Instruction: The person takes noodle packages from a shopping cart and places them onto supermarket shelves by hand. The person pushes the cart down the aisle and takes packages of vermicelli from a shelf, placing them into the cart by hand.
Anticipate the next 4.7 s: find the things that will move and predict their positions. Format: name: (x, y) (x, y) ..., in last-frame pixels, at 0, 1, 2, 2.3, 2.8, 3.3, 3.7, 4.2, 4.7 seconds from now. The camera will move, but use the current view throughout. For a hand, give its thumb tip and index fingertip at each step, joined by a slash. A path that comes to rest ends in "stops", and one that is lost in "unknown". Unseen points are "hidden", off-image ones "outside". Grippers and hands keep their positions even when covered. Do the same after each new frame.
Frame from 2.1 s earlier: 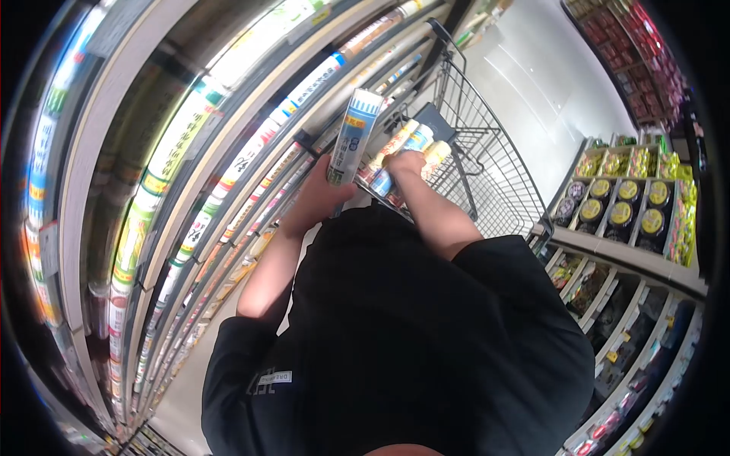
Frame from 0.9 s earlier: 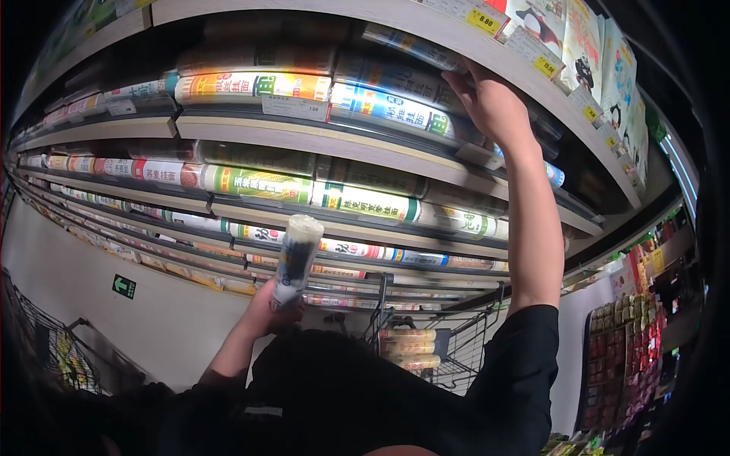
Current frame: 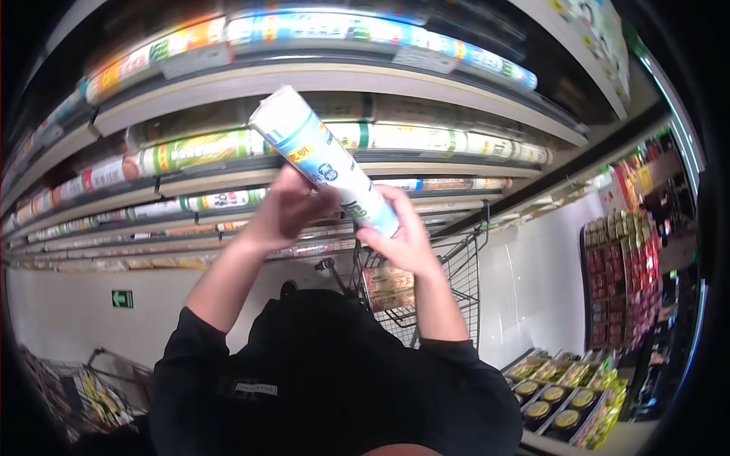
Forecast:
yellow noodle package: (391, 301) (391, 301) (450, 300) (468, 291) (498, 277) (486, 237) (481, 224) (478, 188) (475, 197)
yellow noodle package: (388, 276) (388, 276) (388, 276) (388, 276) (388, 276) (480, 271) (494, 267) (597, 177) (569, 104)
metal shopping cart: (424, 291) (424, 291) (493, 295) (515, 291) (535, 279) (541, 265) stops
left hand: (337, 195)/(329, 149) (461, 163)/(464, 159) (437, 275)/(447, 256) (465, 272)/(471, 255) (509, 258)/(506, 250) (515, 242)/(510, 234) (512, 219)/(507, 215) (519, 182)/(516, 188) (523, 202)/(518, 189)
right hand: (359, 239)/(373, 188) (529, 168)/(537, 163) (453, 290)/(468, 300) (473, 284)/(489, 295) (508, 266)/(505, 273) (485, 263)/(485, 267) (499, 259)/(499, 267) (589, 191)/(602, 180) (577, 116)/(578, 110)

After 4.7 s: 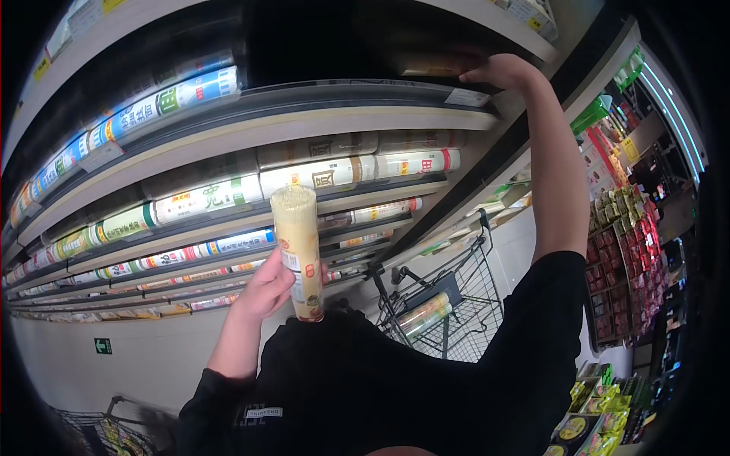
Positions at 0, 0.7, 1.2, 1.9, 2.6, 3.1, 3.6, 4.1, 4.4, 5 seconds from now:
yellow noodle package: (300, 252) (397, 179) (487, 109) (464, 66) hidden hidden (454, 59) stops
yellow noodle package: (439, 66) (458, 86) stops
yellow noodle package: (422, 312) (422, 312) (422, 312) (422, 312) (422, 312) (421, 307) (432, 304) (473, 134) (453, 58) (452, 38)
metal shopping cart: (447, 310) (447, 310) (447, 310) (447, 310) (447, 310) (462, 325) (462, 321) (442, 320) stops
left hand: (292, 274)/(314, 244) (416, 204)/(389, 153) (435, 94)/(416, 57) (420, 32)/(402, 18) (438, 87)/(416, 58) (397, 288)/(407, 282) (396, 280)/(401, 276) (439, 149)/(453, 93) (411, 72)/(402, 34) (422, 23)/(404, 1)
right hand: (461, 80)/(471, 72) (386, 255)/(414, 207) (500, 157)/(499, 116) (495, 66)/(493, 55) (505, 236)/(501, 235) (403, 308)/(419, 313) (436, 300)/(429, 300) (499, 177)/(514, 138) (496, 87)/(499, 57) (483, 37)/(481, 26)

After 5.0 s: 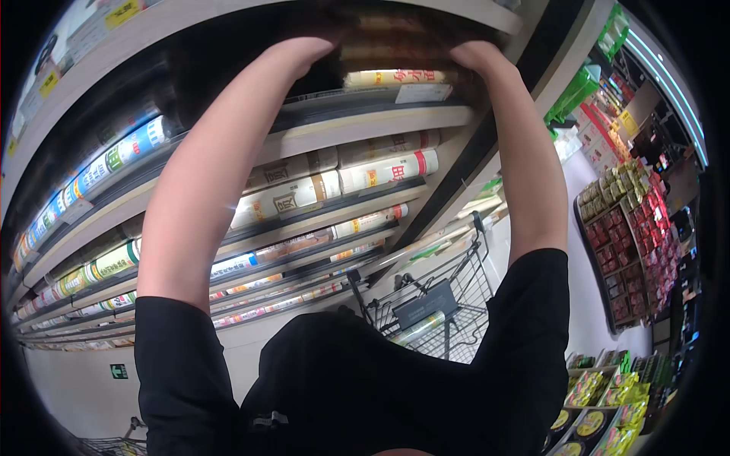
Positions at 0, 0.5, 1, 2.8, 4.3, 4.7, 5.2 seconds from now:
metal shopping cart: (443, 317) (443, 317) (443, 317) (443, 317) (341, 338) (274, 399) (206, 405)
left hand: (353, 20)/(332, 0) (362, 44)/(341, 14) (357, 25)/(333, 3) unknown
right hand: (431, 20)/(430, 8) (469, 263)/(469, 262) (393, 331)/(421, 331) unknown

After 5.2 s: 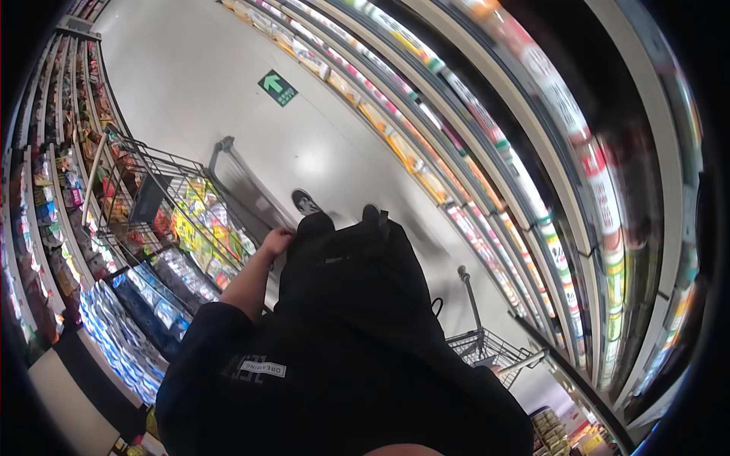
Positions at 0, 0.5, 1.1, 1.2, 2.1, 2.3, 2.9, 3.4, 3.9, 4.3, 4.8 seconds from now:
metal shopping cart: (485, 359) (450, 286) (356, 163) (347, 162) (188, 54) (171, 51) (147, 11) (120, 6) (95, 12) hidden hidden
left hand: (290, 237)/(293, 235) (227, 165)/(230, 168) (169, 93)/(173, 96) (159, 97)/(163, 100) (115, 76)/(119, 78) (111, 74)/(114, 76) (90, 97)/(90, 100) (85, 94)/(86, 94) (79, 85)/(80, 84) (73, 76)/(74, 76) (75, 69)/(77, 71)
right hand: (507, 282)/(501, 290) (423, 173)/(423, 187) (349, 110)/(352, 127) (337, 121)/(341, 138) (194, 42)/(192, 50) (185, 24)/(188, 33) outside/(159, 4) outside (106, 0)/outside (82, 23)/(86, 19) (75, 33)/(76, 32)

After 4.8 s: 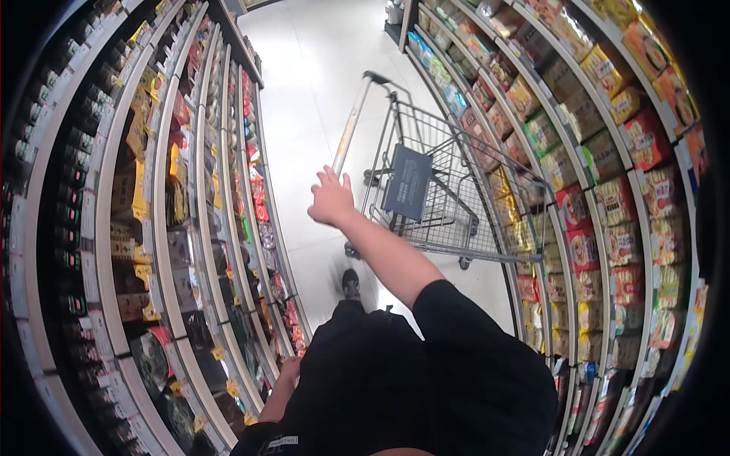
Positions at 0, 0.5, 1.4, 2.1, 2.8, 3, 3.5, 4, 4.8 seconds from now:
metal shopping cart: (445, 192) (390, 101) (350, 19) (335, 5) outside outside outside outside outside
left hand: (303, 357)/(306, 359) (298, 255)/(301, 260) (307, 200)/(309, 204) (294, 24)/(295, 34) (336, 13)/(332, 10) (338, 6)/(336, 7) outside/(350, 1) outside/(353, 0) outside
right hand: (317, 206)/(317, 193) (353, 178)/(353, 148) (373, 38)/(377, 41) outside/(401, 0) outside outside outside outside outside

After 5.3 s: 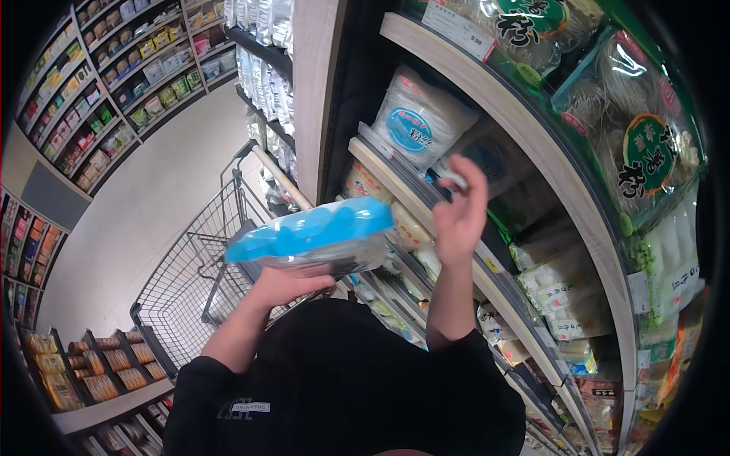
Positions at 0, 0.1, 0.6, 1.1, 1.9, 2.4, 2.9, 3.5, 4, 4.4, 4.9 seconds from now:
blue and white vermicelli bag: (314, 241) (277, 249) (196, 290) (184, 347) (200, 289) (227, 227) stops
blue and white vermicelli bag: (419, 121) (419, 121) (390, 166) (242, 237) (213, 231) hidden hidden hidden hidden hidden hidden
blue and white vermicelli bag: hidden hidden (418, 108) (418, 108) (418, 108) (418, 108) (418, 108) (418, 108) (425, 121) (435, 135) (257, 237)
blue and white vermicelli bag: (493, 163) (493, 163) (493, 163) (493, 163) (493, 163) (493, 163) (493, 163) (480, 162) (474, 171) (494, 190) (381, 204)
left hand: (327, 287)/(322, 249) (297, 291)/(290, 256) (208, 314)/(198, 284) (196, 358)/(186, 346) (201, 300)/(189, 290) (239, 245)/(219, 232) (254, 255)/(242, 233) (360, 160)/(370, 132) (423, 124)/(395, 98) (421, 149)/(418, 118) (253, 252)/(244, 225)
right hand: (423, 207)/(448, 167) (440, 156)/(468, 141) (385, 185)/(403, 159) (239, 231)/(245, 222) (229, 240)/(228, 237) (232, 235)/(237, 220) (244, 241)/(246, 230) (488, 188)/(502, 208) (484, 188)/(493, 202) (489, 215)/(507, 202) (382, 245)/(402, 208)

